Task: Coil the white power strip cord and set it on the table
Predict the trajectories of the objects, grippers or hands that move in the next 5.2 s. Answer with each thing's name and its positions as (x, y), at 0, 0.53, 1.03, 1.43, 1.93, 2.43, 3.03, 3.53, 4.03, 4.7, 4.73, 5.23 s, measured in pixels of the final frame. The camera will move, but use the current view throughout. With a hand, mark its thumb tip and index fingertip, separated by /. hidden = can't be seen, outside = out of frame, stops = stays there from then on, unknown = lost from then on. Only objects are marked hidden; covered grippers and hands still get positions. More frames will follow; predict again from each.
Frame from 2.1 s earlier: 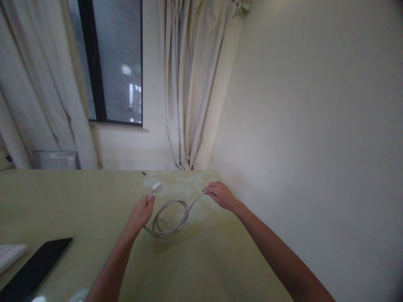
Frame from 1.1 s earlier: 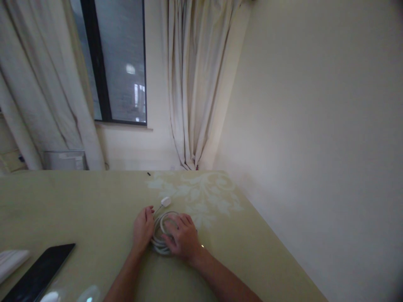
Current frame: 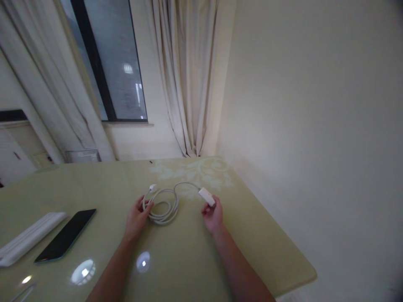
white power strip with cord: (171, 203) (173, 206) (174, 206) (171, 209) (168, 210) (166, 220) (167, 217) (167, 218) (169, 224) (180, 224) (180, 223) (166, 214)
left hand: (153, 201)/(148, 196) (155, 202)/(154, 202) (156, 202)/(153, 201) (153, 204)/(147, 202) (151, 202)/(141, 199) (149, 202)/(147, 200) (154, 205)/(154, 203) unknown
right hand: (211, 193)/(209, 198) (212, 190)/(209, 194) (211, 190)/(212, 193) (199, 195)/(201, 195) (188, 203)/(190, 200) (167, 236)/(170, 214) (166, 248)/(169, 216) (164, 252)/(167, 216) (174, 220)/(182, 200) (190, 199)/(188, 200) (191, 199)/(189, 200) (192, 199)/(189, 196)

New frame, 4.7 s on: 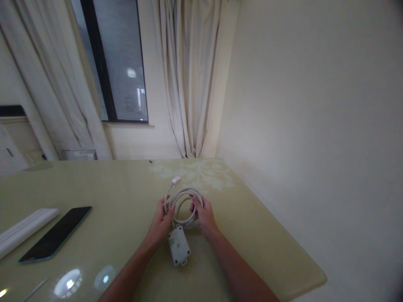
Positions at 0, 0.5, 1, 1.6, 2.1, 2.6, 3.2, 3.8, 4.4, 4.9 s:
white power strip with cord: (181, 221) (167, 212) (141, 202) (141, 202) (143, 202) (151, 207) (156, 184) (184, 165) (182, 169) (185, 171)
left hand: (176, 204)/(171, 198) (159, 196)/(159, 202) (125, 194)/(123, 196) (169, 214)/(181, 208) (140, 197)/(132, 196) (144, 191)/(142, 190) (141, 184)/(137, 180) (153, 162)/(151, 166) (148, 158)/(149, 163) (151, 162)/(155, 162)
right hand: (192, 196)/(190, 198) (194, 196)/(190, 195) (188, 202)/(185, 201) (182, 214)/(180, 210) (179, 217)/(178, 213) (145, 222)/(152, 203) (173, 184)/(174, 175) (244, 148)/(239, 151) (231, 144)/(227, 152) (233, 145)/(225, 142)

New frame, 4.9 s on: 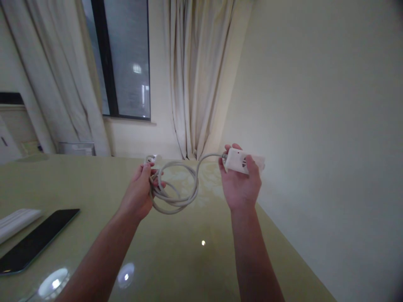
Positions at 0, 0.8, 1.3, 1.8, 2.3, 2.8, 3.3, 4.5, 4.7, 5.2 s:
white power strip with cord: (188, 180) (201, 185) (196, 183) (199, 186) (191, 187) (188, 188) (186, 184) (192, 183) (189, 183) (182, 186)
left hand: (150, 165)/(154, 165) (179, 183)/(175, 164) (175, 193)/(175, 178) (181, 190)/(171, 189) (170, 173)/(170, 167) (171, 176)/(173, 175) (175, 178)/(176, 176) (179, 182)/(177, 177) (180, 182)/(175, 180) (176, 179)/(175, 174)
right hand: (247, 153)/(235, 148) (228, 154)/(216, 167) (218, 154)/(209, 168) (229, 152)/(219, 165) (202, 166)/(201, 165) (198, 162)/(197, 166) (192, 165)/(190, 168) (201, 161)/(198, 163) (190, 165)/(190, 167) (180, 177)/(197, 155)

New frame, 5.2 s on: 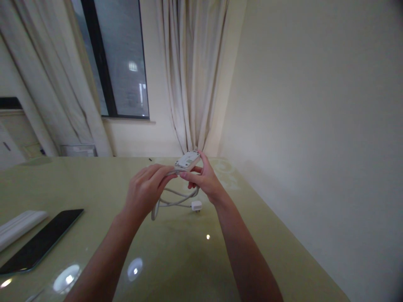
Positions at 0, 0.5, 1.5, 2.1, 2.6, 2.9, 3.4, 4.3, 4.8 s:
white power strip with cord: (181, 183) (181, 189) (186, 203) (183, 212) (187, 184) (188, 183) (187, 181) (175, 195) (166, 196)
left hand: (175, 176)/(174, 172) (169, 173)/(170, 172) (174, 176)/(175, 177) (175, 174)/(175, 174) (134, 166)/(131, 169) (148, 177)/(147, 177) (147, 174)/(144, 174) (185, 176)/(187, 182) (163, 161)/(165, 163)
right hand: (179, 174)/(196, 152) (189, 168)/(188, 169) (191, 179)/(192, 179) (185, 186)/(183, 188) (213, 154)/(215, 158) (222, 151)/(223, 154) (226, 149)/(226, 153) (188, 169)/(186, 159) (170, 196)/(183, 181)

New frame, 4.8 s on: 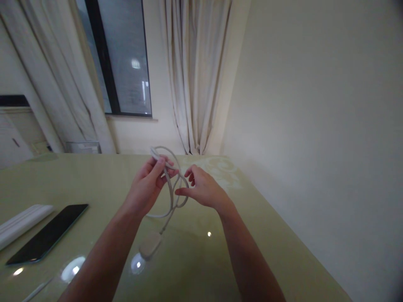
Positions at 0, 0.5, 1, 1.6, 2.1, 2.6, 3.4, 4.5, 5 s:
white power strip with cord: (169, 193) (161, 185) (171, 174) (168, 172) (171, 169) (171, 178) (170, 184) (164, 204) (166, 198)
left hand: (166, 158)/(167, 159) (142, 152)/(145, 153) (149, 152)/(154, 157) (139, 153)/(145, 158) (144, 152)/(151, 157) (150, 156)/(159, 159) (153, 160)/(157, 165) (176, 166)/(179, 166) (171, 166)/(170, 154)
right hand: (173, 193)/(186, 178) (173, 181)/(179, 184) (196, 156)/(197, 162) (202, 151)/(202, 157) (223, 147)/(219, 152) (213, 153)/(212, 155) (199, 167)/(197, 167) (172, 175)/(173, 173) (173, 173)/(171, 163)

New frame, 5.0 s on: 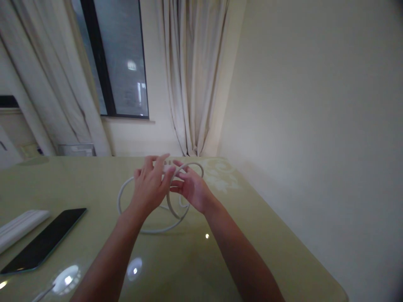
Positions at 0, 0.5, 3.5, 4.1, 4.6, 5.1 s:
white power strip with cord: (167, 200) (185, 201) (155, 264) (161, 198) (164, 210) (177, 223)
left hand: (173, 167)/(170, 156) (135, 170)/(137, 170) (78, 159)/(54, 171) (90, 146)/(84, 169) (102, 179)/(89, 190) (162, 168)/(163, 172)
right hand: (175, 175)/(172, 165) (227, 157)/(226, 159) (261, 189)/(259, 189) (192, 190)/(173, 190) (232, 166)/(229, 164) (209, 163)/(212, 172)

